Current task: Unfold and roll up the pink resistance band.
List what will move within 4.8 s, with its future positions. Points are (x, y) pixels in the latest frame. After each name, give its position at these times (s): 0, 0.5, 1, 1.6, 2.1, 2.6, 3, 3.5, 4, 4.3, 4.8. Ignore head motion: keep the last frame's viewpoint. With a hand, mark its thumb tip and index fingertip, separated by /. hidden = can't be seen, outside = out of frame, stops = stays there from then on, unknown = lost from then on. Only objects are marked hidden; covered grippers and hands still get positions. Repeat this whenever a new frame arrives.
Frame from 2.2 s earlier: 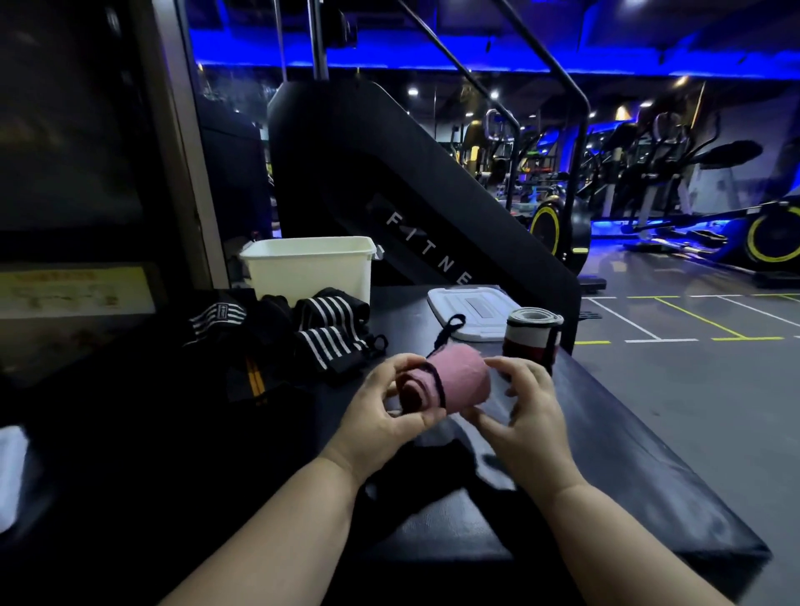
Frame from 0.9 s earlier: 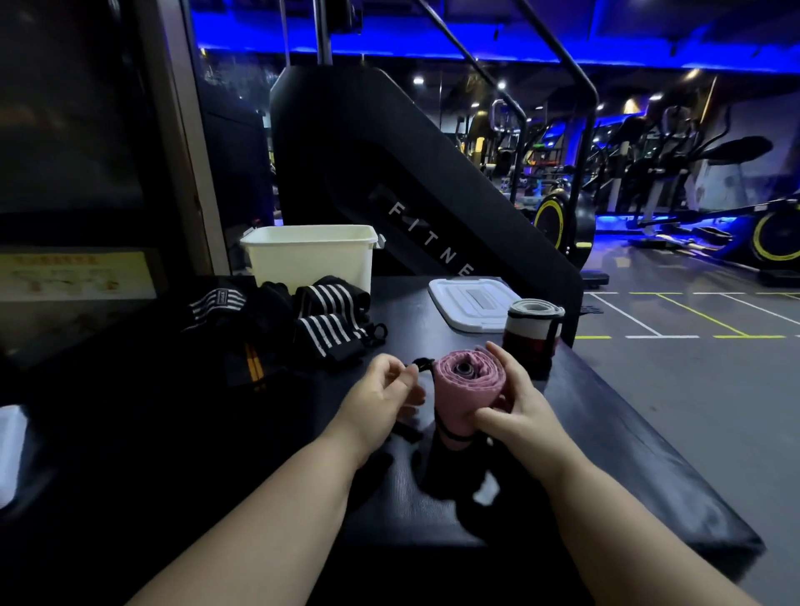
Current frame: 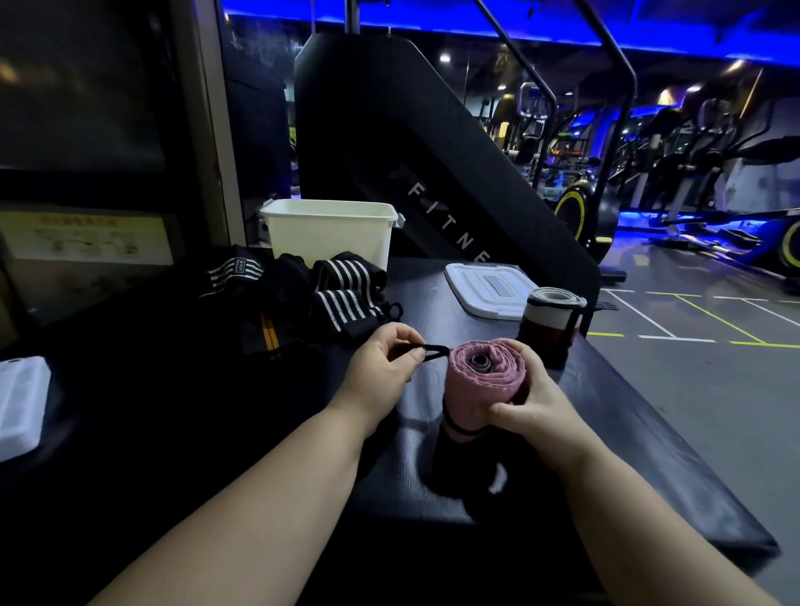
pink rolled resistance band: (480, 389) (483, 389) (471, 393) (483, 383) (478, 387) (478, 387) (478, 385) (464, 382) (469, 385) (470, 386) (476, 392)
left hand: (421, 349)/(423, 344) (432, 359)/(437, 358) (431, 342)/(428, 355) (458, 369)/(449, 364) (447, 359)/(446, 362) (443, 358)/(443, 371) (455, 377)/(451, 377) (439, 363)/(435, 365) (453, 377)/(447, 365) (455, 377)/(443, 372) (466, 379)/(453, 370)
right hand: (480, 418)/(483, 352) (469, 426)/(485, 354) (469, 426)/(466, 361) (454, 406)/(490, 357) (476, 412)/(476, 351) (460, 402)/(486, 366) (459, 393)/(491, 368) (475, 401)/(480, 352) (473, 418)/(481, 351) (467, 413)/(466, 354) (469, 429)/(476, 355)

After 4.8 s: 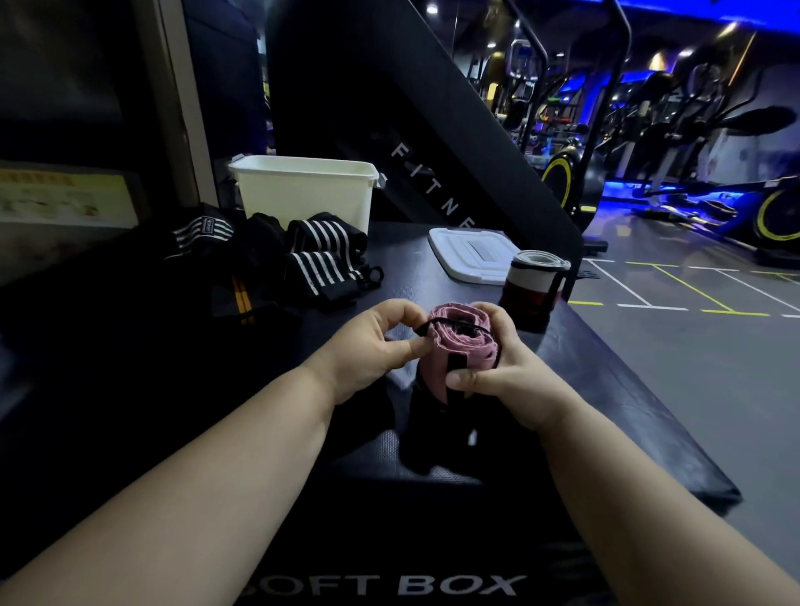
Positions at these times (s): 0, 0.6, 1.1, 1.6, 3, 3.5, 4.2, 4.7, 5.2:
left hand: (446, 340)/(433, 331) (434, 360)/(428, 336) (442, 336)/(423, 338) (432, 336)/(425, 330) (439, 346)/(438, 335) (420, 335)/(424, 321) (439, 343)/(429, 326) (448, 344)/(434, 328) (454, 343)/(438, 329)
right hand: (448, 390)/(457, 317) (447, 379)/(454, 321) (442, 359)/(453, 318) (444, 355)/(456, 314) (450, 342)/(456, 313) (456, 356)/(455, 319) (460, 357)/(470, 328) (455, 348)/(452, 310) (455, 345)/(456, 316)

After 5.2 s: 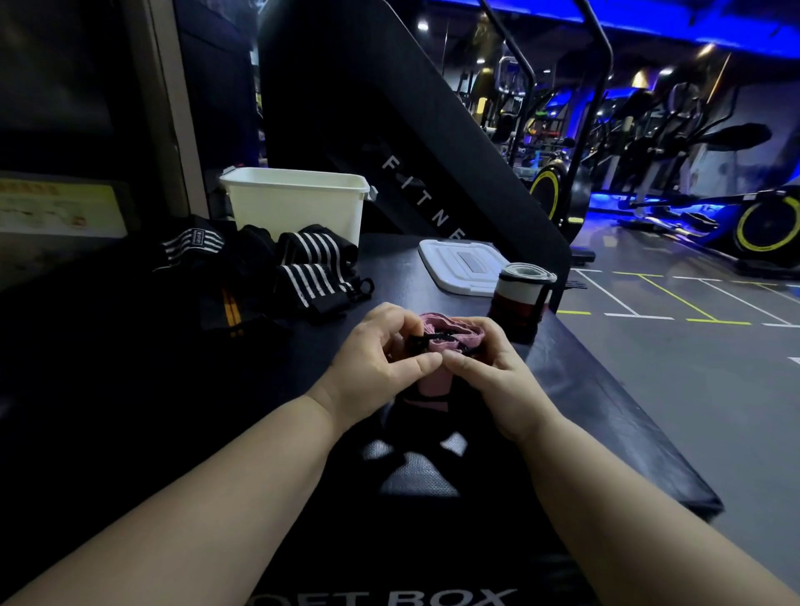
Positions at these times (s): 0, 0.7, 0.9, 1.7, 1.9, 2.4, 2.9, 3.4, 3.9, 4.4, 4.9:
pink rolled resistance band: (441, 356) (442, 358) (442, 355) (434, 355) (434, 356) (433, 353) (436, 356) (431, 356) (434, 355) (491, 351) (543, 326)
left hand: (442, 356)/(427, 342) (428, 358)/(423, 345) (428, 353)/(424, 344) (419, 348)/(408, 337) (421, 347)/(412, 334) (416, 334)/(412, 301) (434, 369)/(424, 317) (429, 375)/(423, 321) (427, 383)/(416, 318) (475, 383)/(477, 315) (534, 345)/(533, 305)
right hand: (444, 358)/(445, 329) (440, 354)/(446, 330) (439, 352)/(449, 328) (434, 357)/(441, 331) (425, 362)/(453, 342) (433, 372)/(435, 327) (439, 380)/(432, 329) (431, 371)/(435, 335) (440, 374)/(444, 337) (498, 398)/(498, 333) (539, 354)/(547, 311)

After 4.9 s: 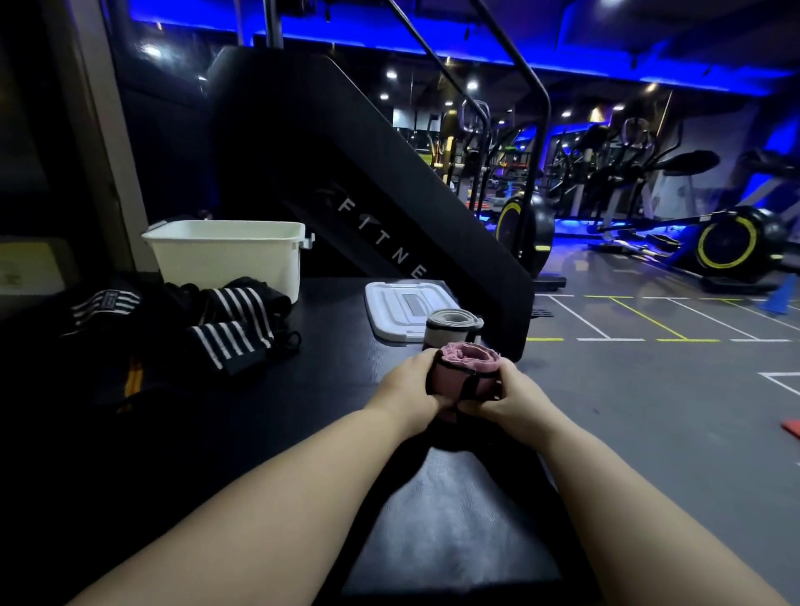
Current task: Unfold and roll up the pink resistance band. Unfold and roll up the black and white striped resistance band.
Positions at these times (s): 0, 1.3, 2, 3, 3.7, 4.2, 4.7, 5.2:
black and white striped resistance band: (232, 330) (232, 330) (236, 333) (274, 378) (279, 473) (296, 489) (304, 498) (320, 499)
left hand: (454, 399)/(454, 355) (362, 402)/(358, 400) (198, 345)/(184, 324) (267, 387)/(265, 392) (345, 456)/(318, 458) (369, 478)/(354, 463) (370, 490)/(352, 473) (359, 486)/(349, 450)
right hand: (461, 408)/(469, 360) (405, 378)/(422, 388) (240, 351)/(262, 334) (286, 404)/(302, 388) (383, 468)/(394, 443) (393, 495)/(438, 474) (452, 497)/(465, 495) (487, 499)/(498, 493)

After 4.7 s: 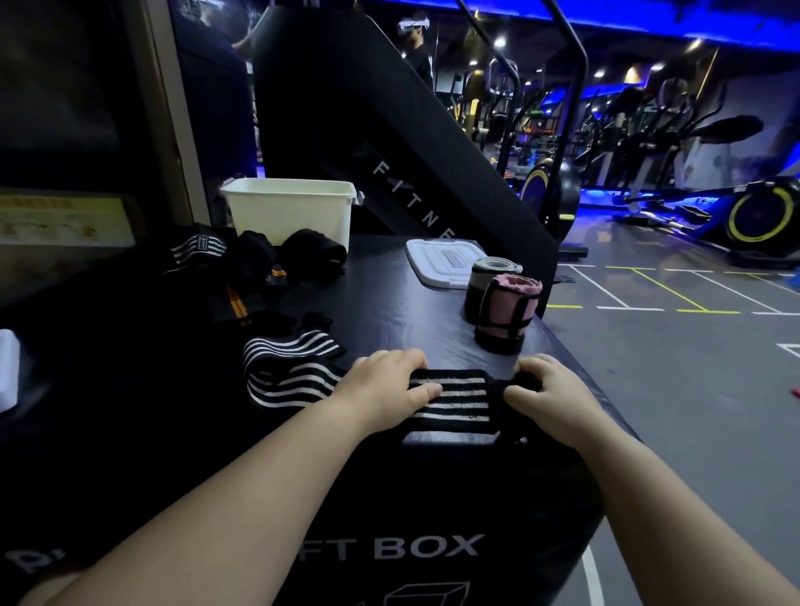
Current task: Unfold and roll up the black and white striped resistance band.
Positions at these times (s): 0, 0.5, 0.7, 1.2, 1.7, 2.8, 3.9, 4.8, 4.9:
black and white striped resistance band: (381, 394) (393, 395) (392, 398) (386, 396) (346, 399) (322, 395) (330, 391) (291, 402) (291, 402)
left hand: (439, 382)/(422, 373) (432, 379)/(419, 356) (433, 383)/(429, 367) (382, 371)/(381, 366) (318, 385)/(333, 358) (255, 380)/(251, 356) (298, 380)/(287, 348) (216, 270)/(204, 284) (206, 262)/(192, 275)
right hand: (502, 391)/(512, 390) (528, 396)/(539, 388) (527, 384)/(529, 372) (404, 387)/(421, 381) (377, 395)/(418, 386) (373, 391)/(386, 378) (387, 392)/(395, 360) (269, 281)/(275, 277) (254, 268)/(259, 261)

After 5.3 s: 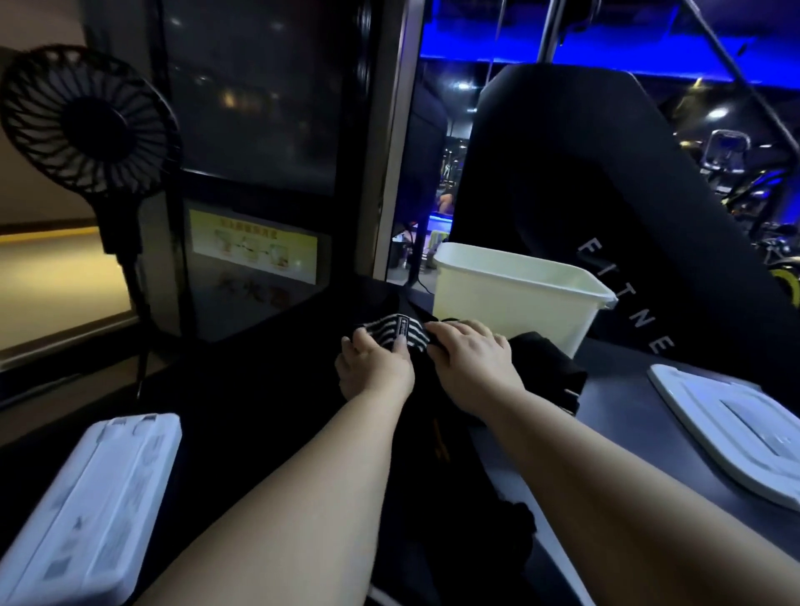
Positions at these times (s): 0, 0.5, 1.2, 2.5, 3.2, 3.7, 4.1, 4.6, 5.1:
black and white striped resistance band: (398, 332) (400, 329) (409, 307) (544, 336) (533, 348) (533, 360) (522, 369) (512, 382) (497, 380)
black band with orange stripes: (450, 419) (439, 403) (469, 413) hidden (499, 472) stops
left hand: (397, 330)/(358, 327) (411, 331)/(364, 323) (385, 290)/(388, 297) (530, 350)/(490, 309) (454, 324)/(444, 340) (495, 315)/(490, 335) (554, 368)/(503, 327) (551, 343)/(513, 335) (478, 330)/(479, 320)
right hand: (426, 337)/(422, 318) (428, 347)/(422, 323) (482, 353)/(483, 324) (559, 352)/(548, 329) (598, 344)/(605, 333) (574, 373)/(605, 347) (579, 365)/(562, 334) (522, 386)/(526, 338) (544, 408)/(558, 360)

